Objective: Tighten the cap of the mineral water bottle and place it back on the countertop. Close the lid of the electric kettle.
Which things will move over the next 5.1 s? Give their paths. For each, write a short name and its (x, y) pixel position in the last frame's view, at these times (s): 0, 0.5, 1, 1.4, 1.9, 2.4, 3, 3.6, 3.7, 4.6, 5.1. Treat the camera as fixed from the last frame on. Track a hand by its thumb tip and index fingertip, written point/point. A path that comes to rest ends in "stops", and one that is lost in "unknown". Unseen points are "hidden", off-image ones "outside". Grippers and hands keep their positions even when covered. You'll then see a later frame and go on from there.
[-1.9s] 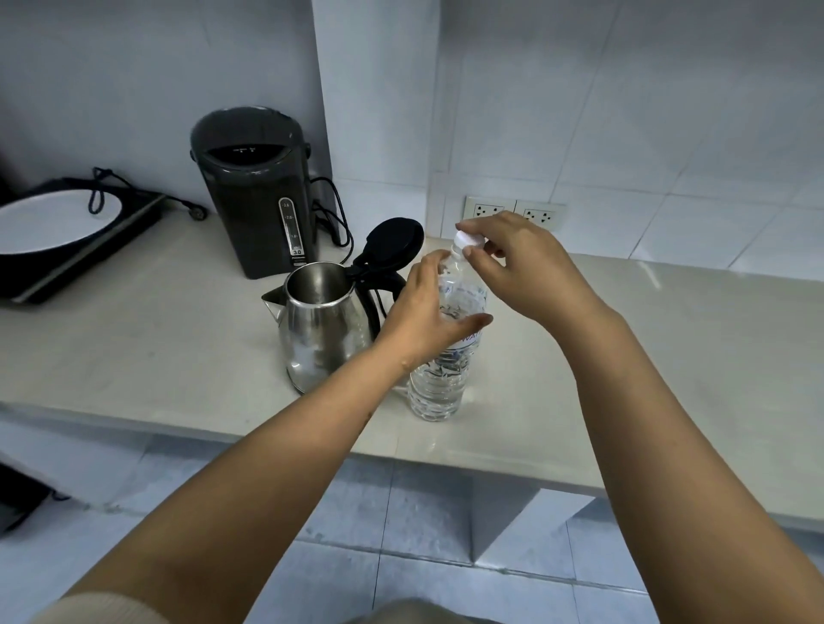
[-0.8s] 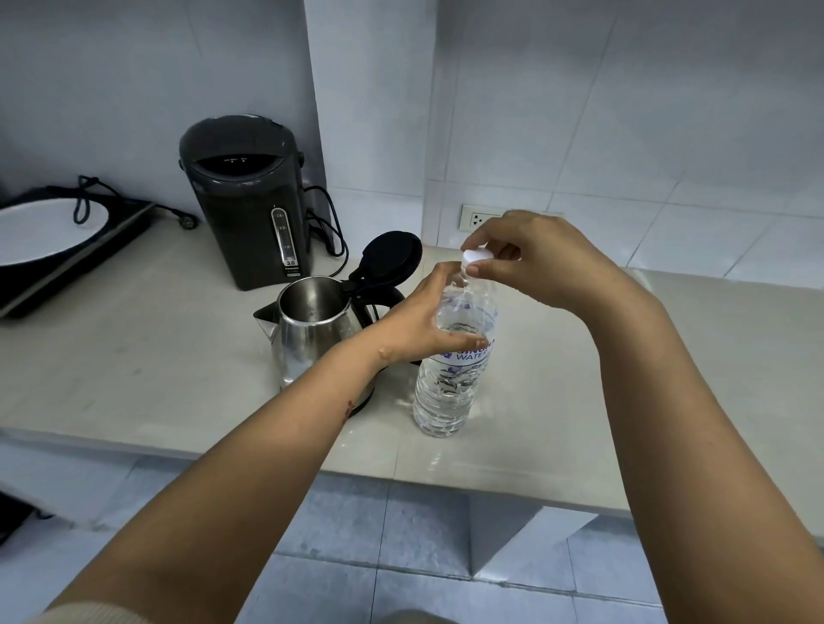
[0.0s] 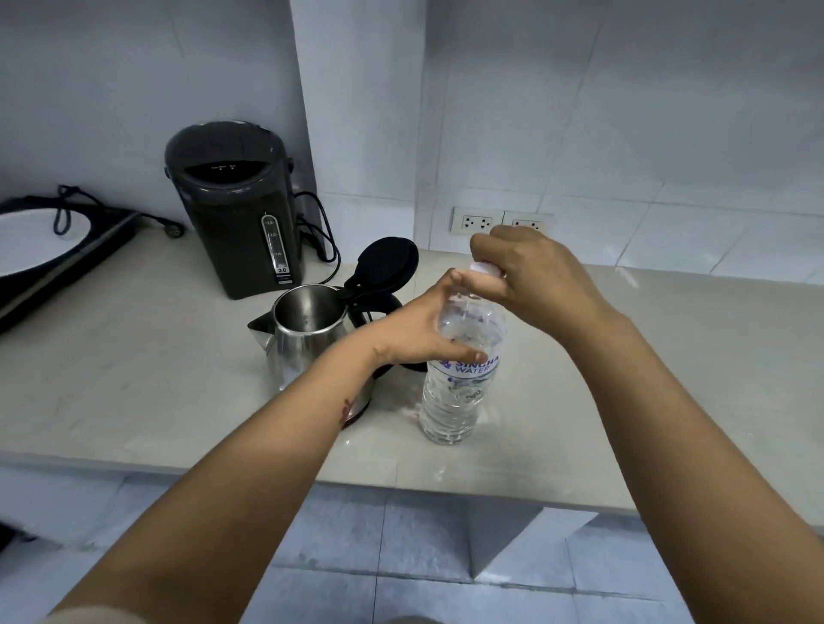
clear plastic water bottle: (462, 363) (477, 366) (481, 369) (482, 367) (491, 361) (538, 273) (557, 246) stops
white bottle cap: (485, 270) (505, 271) (506, 271) (512, 277) (526, 273) (570, 186) (586, 172) stops
left hand: (486, 357)/(478, 289) (523, 353)/(487, 282) (525, 348)/(476, 271) (511, 367)/(453, 289) (514, 362)/(461, 283) (559, 262)/(516, 205) (573, 233)/(538, 189) (554, 237)/(536, 197) (550, 245)/(535, 205) (431, 368)/(407, 317) (304, 344)/(254, 301)
right hand: (453, 275)/(489, 271) (477, 269)/(526, 277) (489, 260)/(520, 274) (482, 282)/(517, 274) (503, 282)/(511, 281) (553, 193)/(558, 196) (574, 179)/(578, 181) (574, 214)/(602, 185) (577, 223)/(601, 196) (462, 325)/(483, 290) (397, 288)/(423, 253)

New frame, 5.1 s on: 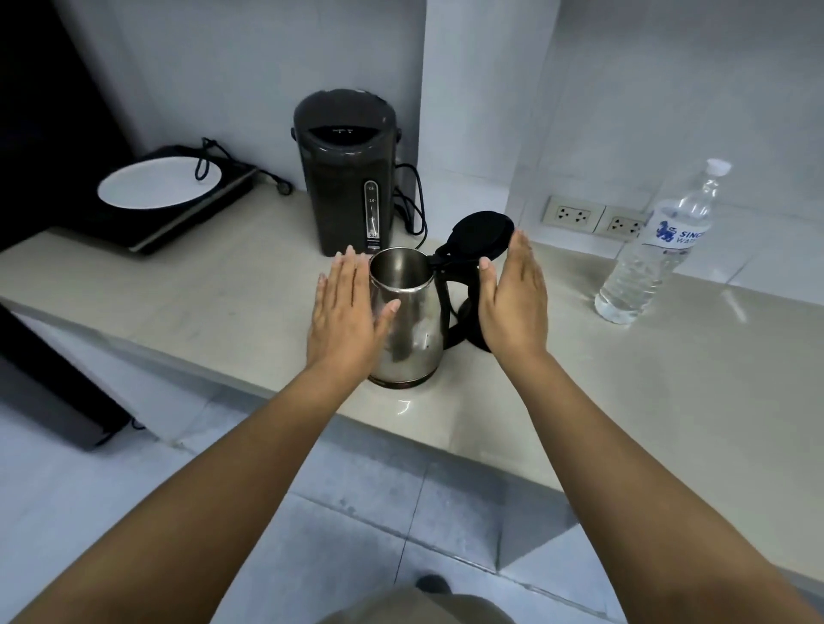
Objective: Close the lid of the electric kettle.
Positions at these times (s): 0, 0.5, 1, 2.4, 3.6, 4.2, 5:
steel electric kettle with black lid: (407, 316) (404, 314) (400, 314) (407, 316) (405, 313) (402, 311) (496, 265)
left hand: (393, 297)/(357, 251) (385, 298)/(348, 262) (388, 303)/(349, 263) (424, 280)/(383, 240) (420, 273)/(378, 238) (415, 273)/(379, 235) (525, 225)/(499, 182)
right hand: (488, 260)/(520, 230) (445, 230)/(463, 186) (394, 276)/(379, 242) (458, 282)/(467, 247) (454, 290)/(444, 251) (452, 289)/(442, 265) (557, 259)/(558, 213)

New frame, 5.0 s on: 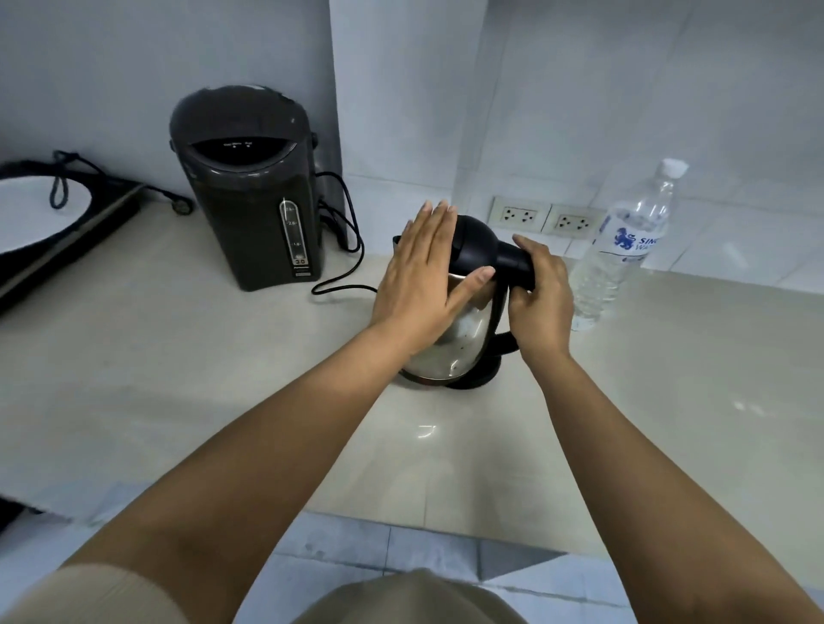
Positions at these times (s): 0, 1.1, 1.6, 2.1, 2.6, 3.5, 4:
steel electric kettle with black lid: (453, 302) (483, 303) (480, 305) (478, 304) (480, 306) stops
left hand: (487, 264)/(447, 207) (514, 273)/(481, 221) (508, 274)/(474, 221) (507, 271)/(468, 216) (508, 275)/(471, 219) (524, 287)/(496, 225) (524, 288)/(497, 226)
right hand: (522, 290)/(518, 237) (549, 295)/(543, 248) (538, 295)/(570, 246) (548, 287)/(566, 256) (554, 299)/(578, 258) (545, 291)/(564, 256) (539, 296)/(565, 259)

